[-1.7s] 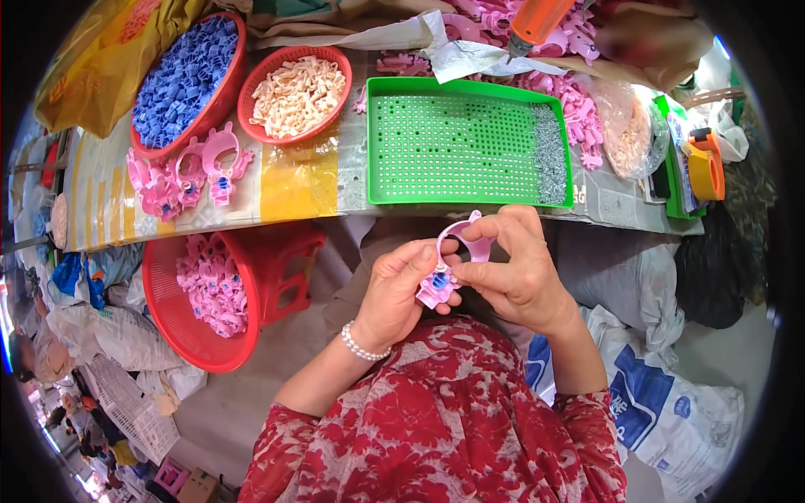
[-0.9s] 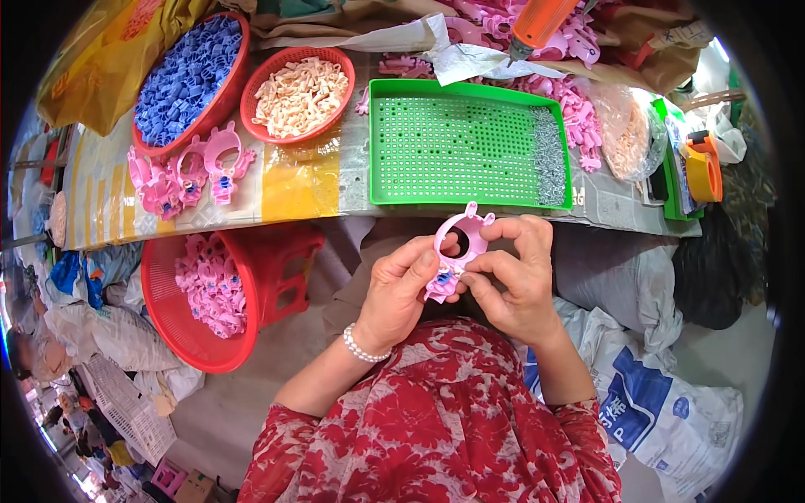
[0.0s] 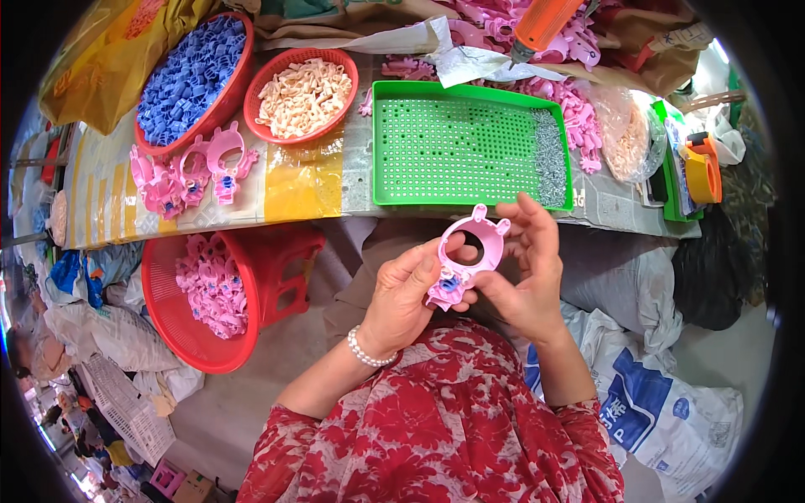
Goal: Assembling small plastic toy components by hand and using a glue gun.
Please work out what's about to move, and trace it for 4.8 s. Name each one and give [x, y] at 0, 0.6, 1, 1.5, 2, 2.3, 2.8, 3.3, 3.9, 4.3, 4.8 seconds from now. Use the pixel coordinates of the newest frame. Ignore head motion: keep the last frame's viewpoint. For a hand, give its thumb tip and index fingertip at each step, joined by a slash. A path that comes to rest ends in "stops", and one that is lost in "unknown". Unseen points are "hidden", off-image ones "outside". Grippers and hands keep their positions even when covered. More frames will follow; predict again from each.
pink bear-shaped toy shell with blue insert: [465, 255] [465, 256] [462, 258] [466, 252] [449, 244] [439, 244] [402, 268] [408, 269] [439, 265] [449, 256] [456, 255]
small pink toy arm: hidden hidden hidden hidden hidden [620, 171] [477, 288] [464, 293] [474, 292] [478, 274] [481, 268]
left hand: [431, 255]/[457, 236] [454, 269]/[459, 239] [459, 273]/[458, 245] [467, 268]/[462, 243] [449, 256]/[452, 236] [436, 256]/[451, 206] [405, 294]/[435, 230] [406, 296]/[445, 236] [437, 276]/[466, 242] [432, 257]/[464, 249] [435, 256]/[468, 250]
right hand: [478, 268]/[515, 203] [494, 235]/[485, 234] [492, 237]/[487, 235] [493, 242]/[488, 233] [588, 171]/[587, 160] [618, 182]/[618, 174] [483, 304]/[479, 290] [468, 308]/[473, 294] [477, 305]/[482, 297] [476, 292]/[482, 285] [478, 286]/[480, 279]

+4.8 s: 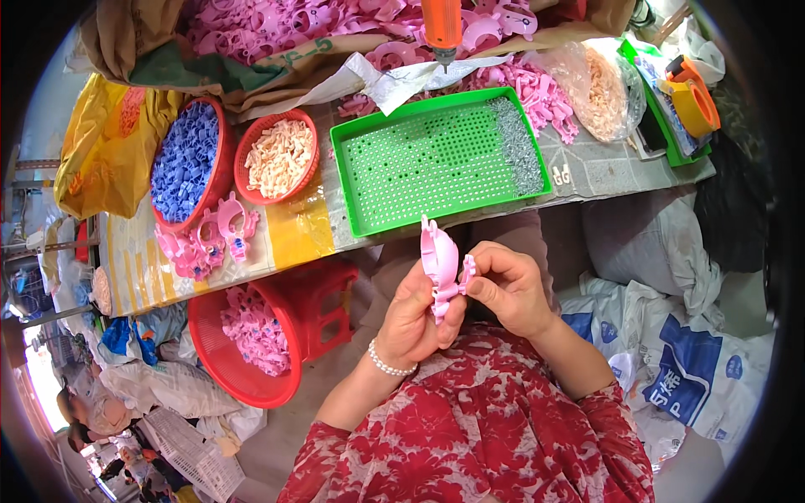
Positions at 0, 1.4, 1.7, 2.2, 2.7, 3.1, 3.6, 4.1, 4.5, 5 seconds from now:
pink bear-shaped toy shell with blue insert: [440, 267] [403, 264] [400, 270] [423, 258] [430, 254] [436, 253] [434, 252] [434, 249] [438, 245] [441, 246]
orange electric screwdriver: [441, 21] [441, 21] outside [543, 48] [550, 95] [537, 82] [530, 84] [542, 85] [535, 246] [501, 254]
left hand: [418, 272]/[453, 259] [395, 277]/[401, 262] [389, 284]/[408, 263] [428, 284]/[434, 250] [436, 279]/[438, 247] [443, 276]/[445, 249] [441, 272]/[444, 253] [447, 283]/[443, 251] [452, 278]/[445, 247] [458, 279]/[453, 247]
right hand: [464, 292]/[469, 284] [481, 1]/outside [473, 20]/outside [520, 115]/[505, 54] [532, 133]/[518, 101] [497, 115]/[503, 93] [507, 114]/[503, 96] [543, 123]/[519, 91] [598, 354]/[500, 222] [542, 340]/[477, 227]

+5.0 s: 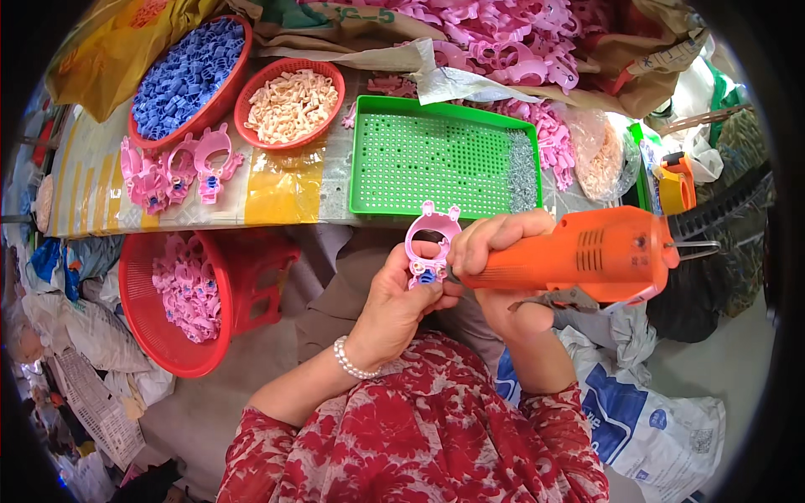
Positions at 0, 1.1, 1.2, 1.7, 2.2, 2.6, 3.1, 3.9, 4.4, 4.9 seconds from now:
pink bear-shaped toy shell with blue insert: [430, 245] [432, 245] [435, 249] [432, 264] [426, 252] [428, 259] [444, 265] [409, 292] [380, 289] [408, 296]
orange electric screwdriver: [572, 258] [622, 196] [616, 136] [585, 37] [532, 51] stops
small pink toy arm: hidden hidden hidden hidden hidden hidden hidden [443, 314] [394, 330] [433, 326]
small pink toy arm: hidden hidden hidden hidden hidden [552, 150] [520, 208] [440, 291] [440, 294] [438, 284]
left hand: [440, 281]/[440, 250] [437, 284]/[438, 244] [432, 287]/[439, 246] [421, 274]/[433, 251] [418, 268]/[422, 234] [414, 271]/[423, 243] [424, 279]/[439, 244] [394, 297]/[427, 257] [373, 286]/[421, 256] [393, 299]/[417, 252]
right hand: [558, 344]/[503, 234] [607, 239]/[557, 171] [587, 161]/[560, 118] [545, 47]/[558, 47] [578, 88]/[576, 81] [554, 148]/[554, 137] [533, 209]/[530, 194] [450, 293]/[445, 276] [439, 310]/[445, 292] [436, 303]/[444, 291]

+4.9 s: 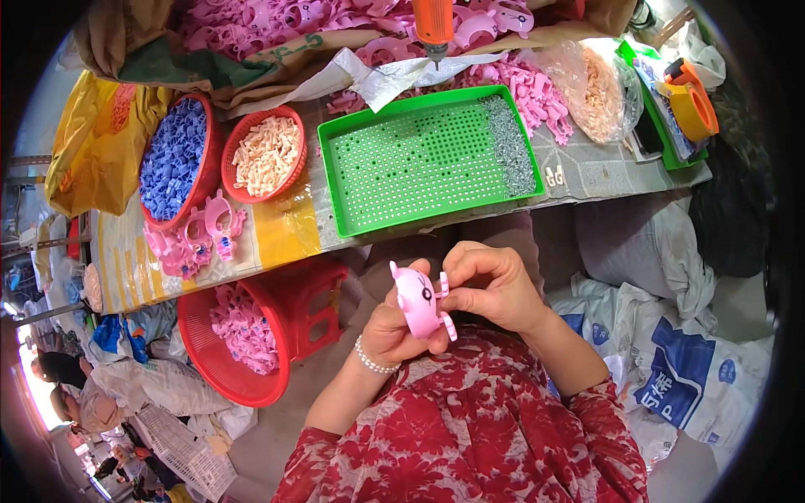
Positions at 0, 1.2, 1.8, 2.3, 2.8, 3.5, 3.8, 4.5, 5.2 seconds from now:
pink bear-shaped toy shell with blue insert: [418, 302] [417, 315] [416, 316] [464, 290] [447, 263] [442, 256] [443, 249] [440, 257] [453, 253]
orange electric screwdriver: [433, 20] [433, 20] [433, 20] [433, 20] [433, 20] [433, 20] [433, 20] [433, 20] [518, 49]
small pink toy arm: [449, 327] [448, 334] [440, 343] hidden hidden hidden hidden hidden hidden
small pink toy arm: [441, 285] [446, 294] [450, 303] hidden hidden hidden hidden hidden hidden
left hand: [403, 309]/[420, 256] [385, 315]/[448, 291] [402, 311]/[436, 299] [449, 311]/[447, 247] [440, 289]/[424, 238] [436, 285]/[420, 238] [438, 276]/[421, 232] [432, 281]/[421, 236] [443, 276]/[431, 231]
right hand: [444, 304]/[449, 291] [451, 316]/[462, 307] [453, 323]/[465, 311] [464, 291]/[465, 282] [461, 303]/[473, 252] [448, 293]/[469, 240] [445, 291]/[471, 235] [502, 13]/outside [466, 99]/[483, 74]

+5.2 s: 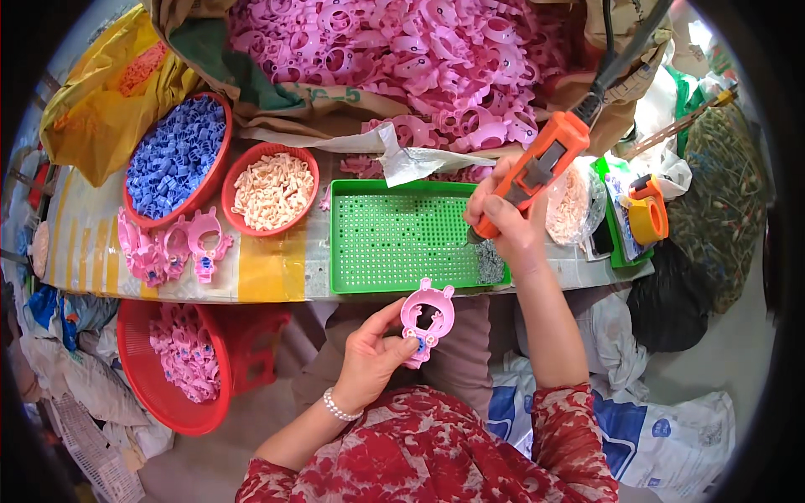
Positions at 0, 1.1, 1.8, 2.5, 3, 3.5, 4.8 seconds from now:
orange electric screwdriver: [533, 174] [547, 214] [516, 340] [503, 347] [500, 345] [500, 348] [536, 100]
left hand: [416, 341]/[408, 300] [419, 340]/[411, 306] [427, 338]/[417, 304] [425, 340]/[411, 305] [424, 339]/[409, 304] [424, 339]/[410, 304] [395, 336]/[404, 310]
right hand: [482, 202]/[495, 181] [513, 226]/[508, 202] [496, 397]/[480, 320] [472, 387]/[466, 321] [466, 385]/[464, 319] [463, 386]/[462, 321] [514, 128]/[535, 112]

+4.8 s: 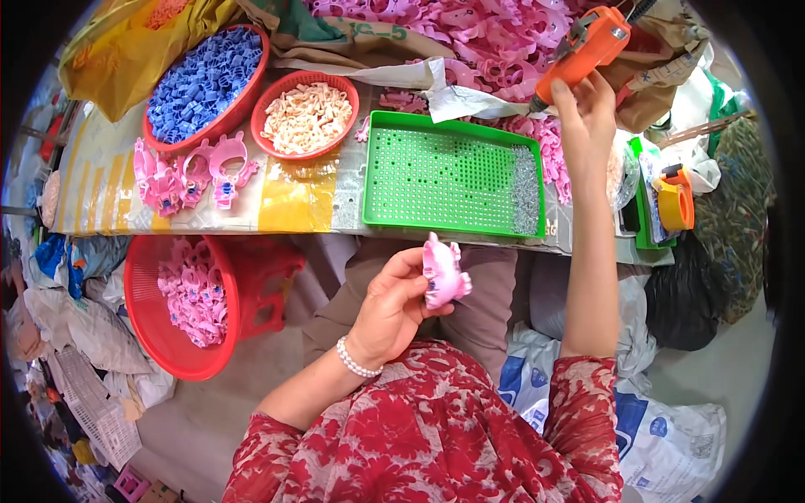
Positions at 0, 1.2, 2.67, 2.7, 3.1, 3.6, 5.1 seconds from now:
pink bear-shaped toy shell with blue insert: [443, 273] [440, 251] [194, 169] [193, 167] [189, 171] [194, 172] [208, 174]
orange electric screwdriver: [582, 54] [544, 31] stops
left hand: [420, 276]/[431, 250] [437, 280]/[437, 242] [243, 180]/[196, 160] [241, 179]/[200, 157] [238, 183]/[203, 155] [245, 186]/[205, 154] [438, 49]/[438, 48]
right hand: [557, 79]/[577, 70] [450, 254]/[453, 255] [444, 268]/[442, 264] [443, 269]/[441, 264] [437, 276]/[436, 273] [433, 283]/[434, 279] [452, 295]/[450, 293]

